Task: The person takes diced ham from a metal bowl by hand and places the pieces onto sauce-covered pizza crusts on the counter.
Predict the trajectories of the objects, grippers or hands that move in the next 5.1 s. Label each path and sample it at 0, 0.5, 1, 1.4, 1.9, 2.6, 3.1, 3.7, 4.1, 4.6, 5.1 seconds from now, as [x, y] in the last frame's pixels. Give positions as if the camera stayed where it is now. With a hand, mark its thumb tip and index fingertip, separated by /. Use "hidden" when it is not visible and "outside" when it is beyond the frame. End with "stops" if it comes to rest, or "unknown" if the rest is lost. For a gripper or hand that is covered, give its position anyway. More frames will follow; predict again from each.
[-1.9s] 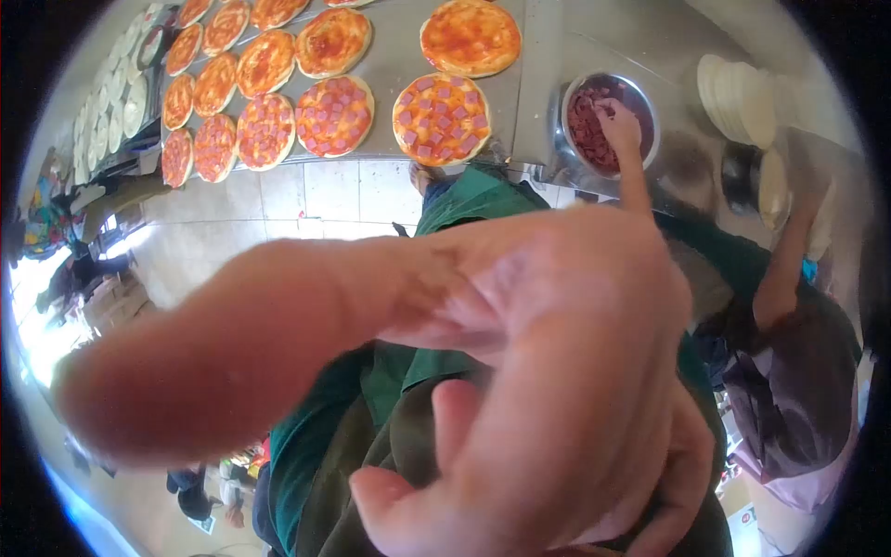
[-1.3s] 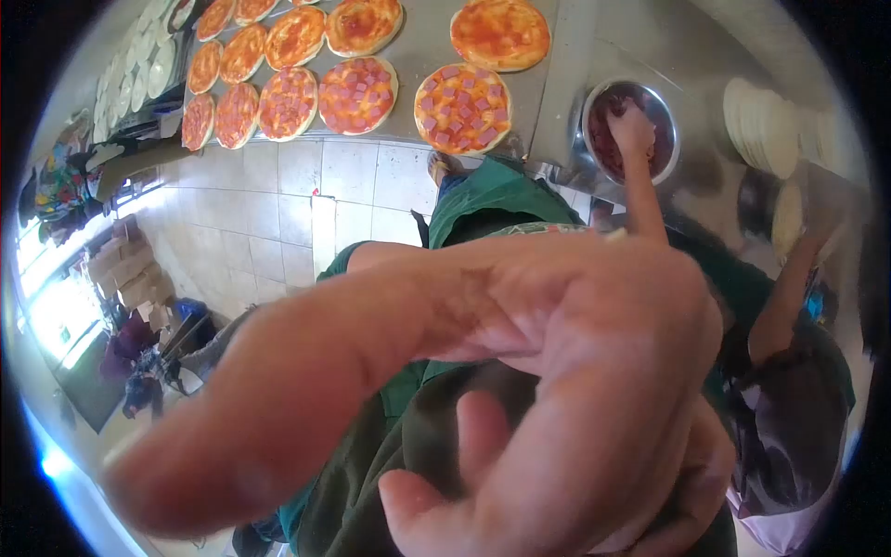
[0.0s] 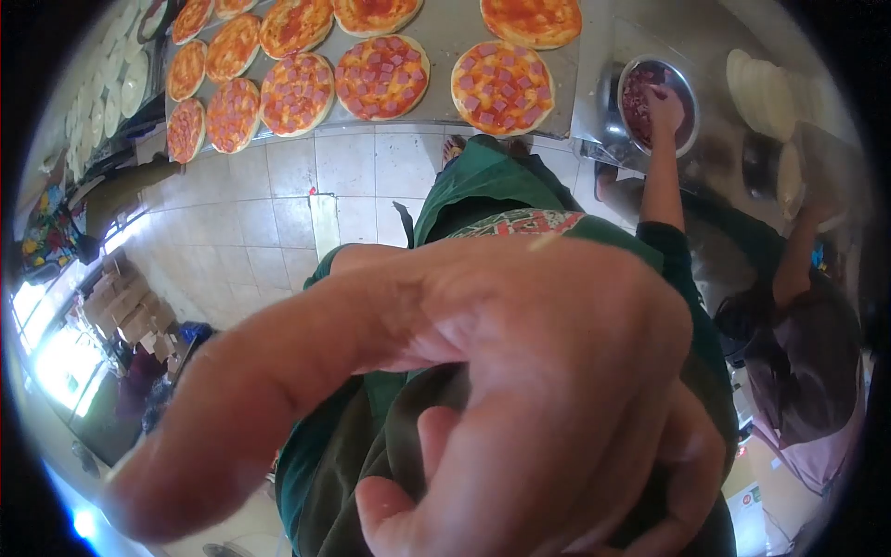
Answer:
diced ham piece: [571, 38] [594, 32] [582, 18] [577, 22] [578, 12] [576, 11] [576, 17] stops
pinch of diced ham: hidden hidden hidden hidden hidden hidden hidden hidden hidden [655, 99] [586, 52]
left hand: outside/[411, 522] [171, 112]/[372, 333] [377, 159]/[397, 198] [396, 219]/[417, 232] [400, 217]/[419, 229] [407, 226]/[420, 240] [407, 225]/[420, 238] [408, 216]/[417, 227] [408, 203]/[415, 214] [406, 202]/[413, 210] [344, 165]/[353, 164]
right hand: [645, 88]/[654, 86] [598, 30]/[597, 26] [589, 19]/[594, 18] [579, 23]/[586, 21] [581, 11]/[588, 10] [584, 11]/[585, 9] [586, 19]/[586, 21] [681, 98]/[685, 99] [649, 115]/[658, 115] [660, 96]/[658, 93] [599, 42]/[592, 37]

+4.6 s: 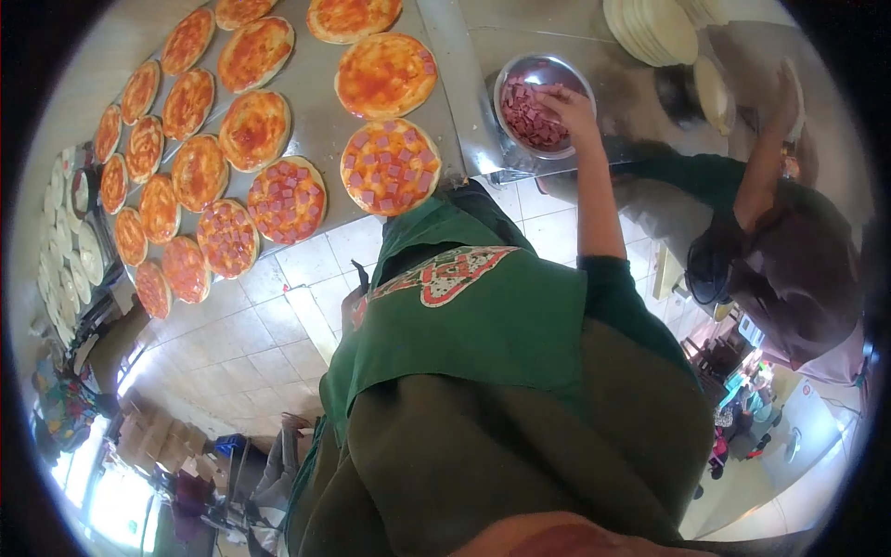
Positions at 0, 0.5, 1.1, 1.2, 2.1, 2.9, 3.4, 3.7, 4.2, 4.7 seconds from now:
pinch of diced ham: [540, 96] [446, 96] [431, 114] [434, 113] [414, 42] [402, 41] [388, 38] [402, 40] stops
left hand: [360, 288]/[370, 291] [291, 287]/[299, 281] [418, 118]/[411, 112] [422, 115]/[417, 112] [388, 95]/[395, 98] [367, 84]/[368, 78] [299, 197]/[301, 181] [298, 227]/[298, 208] [333, 215]/[338, 191] [398, 219]/[395, 197]
right hand: [540, 95]/[538, 92] [447, 89]/[441, 85] [440, 109]/[436, 105] [445, 109]/[439, 106] [410, 41]/[418, 36] [399, 39]/[407, 40] [383, 34]/[393, 26] [488, 51]/[491, 42] [582, 117]/[579, 110] [575, 112]/[566, 99]

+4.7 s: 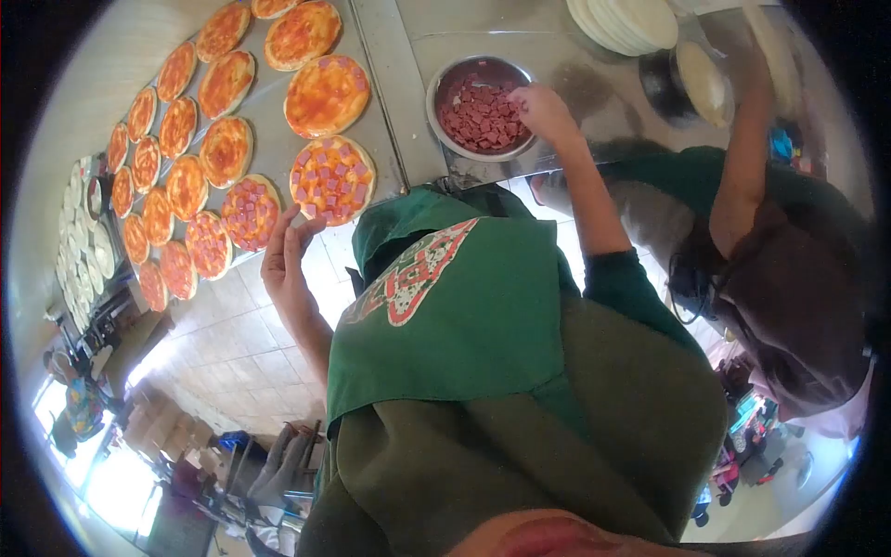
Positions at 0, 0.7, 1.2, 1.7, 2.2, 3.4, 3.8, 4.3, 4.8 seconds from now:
handful of diced ham: hidden hidden hidden [480, 108] [505, 111] [492, 114] [493, 121] [487, 116] [473, 112]
left hand: [289, 230]/[294, 211] [314, 202]/[323, 183] [298, 196]/[310, 178] [311, 196]/[322, 176] [349, 134]/[364, 112] [450, 102]/[464, 90] [467, 106]/[474, 90] [455, 75]/[462, 70] [448, 77]/[455, 73]
right hand: [521, 110]/[512, 97] [488, 105]/[479, 88] [500, 101]/[502, 94] [480, 119]/[475, 101] [512, 100]/[495, 90] [504, 104]/[491, 102] [508, 111]/[495, 108] [491, 97]/[481, 97] [483, 99]/[471, 98]

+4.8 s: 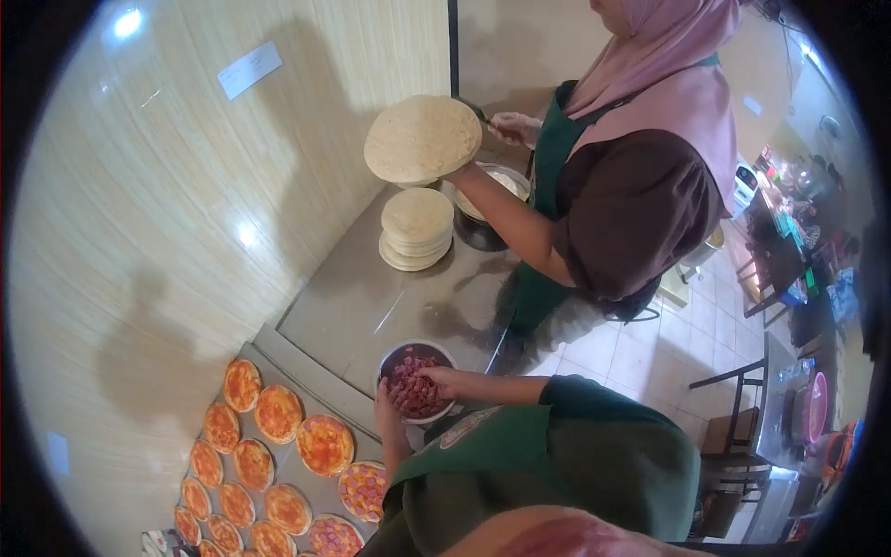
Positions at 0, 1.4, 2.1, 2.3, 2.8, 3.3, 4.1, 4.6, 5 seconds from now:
handful of diced ham: [416, 387] [418, 387] [405, 380] [405, 379] [409, 388] [393, 428] [380, 528] [355, 492] [363, 489]
left hand: [382, 383]/[384, 376] [387, 378]/[391, 372] [387, 375]/[396, 357] [386, 375]/[396, 358] [393, 378]/[403, 366] [379, 417]/[394, 406] [361, 526]/[359, 508] [333, 493]/[338, 472] [335, 485]/[343, 467]
right hand: [413, 374]/[407, 381] [416, 373]/[409, 377] [414, 354]/[402, 364] [425, 360]/[413, 361] [408, 367]/[402, 361] [413, 370]/[411, 371] [348, 440]/[344, 434] [346, 466]/[338, 461] [351, 484]/[344, 481]

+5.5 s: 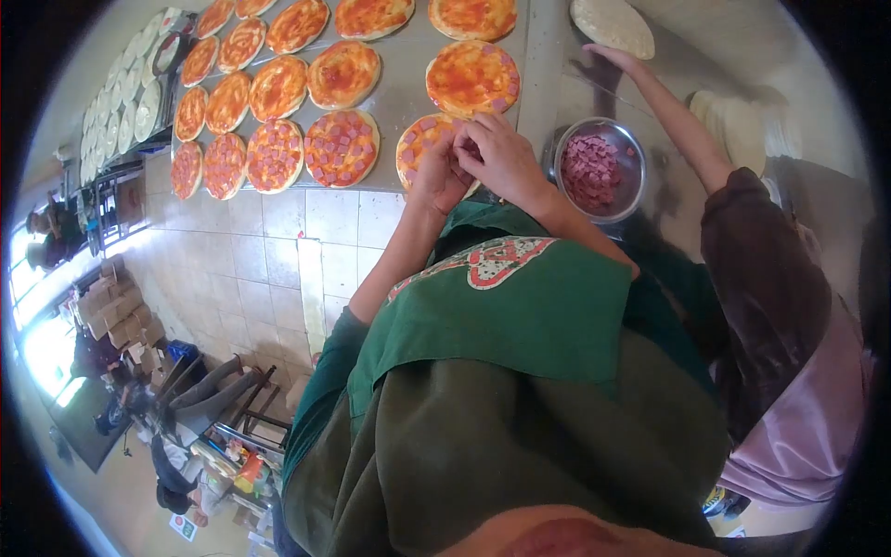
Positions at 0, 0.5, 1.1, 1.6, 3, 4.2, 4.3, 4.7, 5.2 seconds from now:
handful of diced ham: [452, 164] [437, 165] [436, 148] [435, 156] [459, 155] [527, 176] [532, 177] [506, 179] [404, 215]
left hand: [448, 131]/[471, 130] [425, 139]/[454, 129] [411, 116]/[453, 110] [400, 126]/[453, 116] [448, 131]/[465, 132] [534, 153]/[548, 157] [538, 153]/[553, 154] [510, 150]/[525, 155] [393, 183]/[405, 180]
right hand: [463, 146]/[469, 139] [478, 103]/[487, 102] [451, 142]/[453, 133] [443, 163]/[439, 148] [471, 134]/[482, 127] [576, 168]/[574, 157] [575, 167]/[572, 156] [557, 163]/[556, 155] [497, 111]/[495, 108]

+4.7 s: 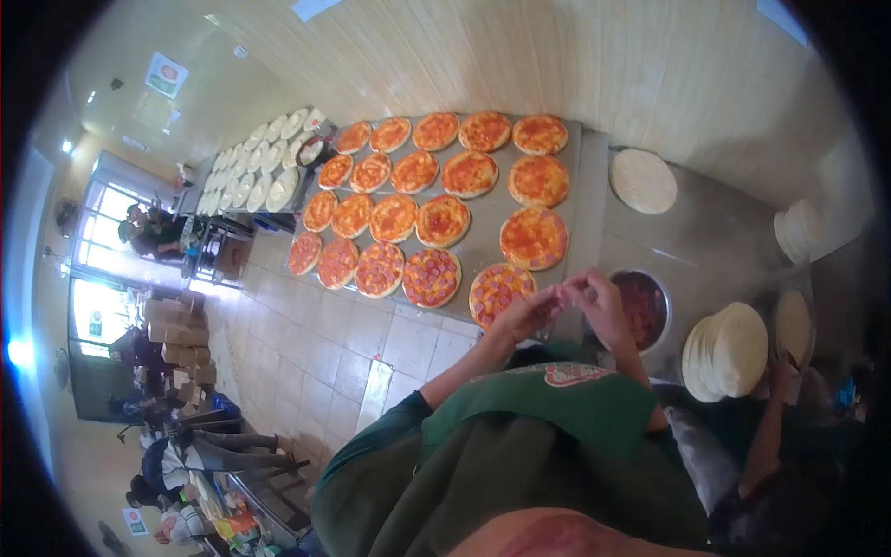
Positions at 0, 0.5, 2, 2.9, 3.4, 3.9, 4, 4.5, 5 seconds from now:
handful of diced ham: [543, 309] [466, 328] [488, 285] [477, 275] [494, 282] [467, 279] [464, 280] [471, 263] [481, 266]
left hand: [547, 287]/[558, 291] [463, 303]/[472, 303] [486, 264]/[499, 265] [465, 252]/[496, 248] [483, 255]/[514, 254] [450, 264]/[476, 258] [446, 265]/[472, 260] [450, 247]/[479, 239] [462, 243]/[498, 237]
right hand: [571, 289]/[572, 284] [543, 260]/[543, 258] [513, 249]/[518, 250] [482, 266]/[487, 260] [493, 280]/[496, 272] [502, 236]/[510, 238] [502, 235]/[511, 237] [484, 235]/[490, 233] [483, 259]/[482, 253]

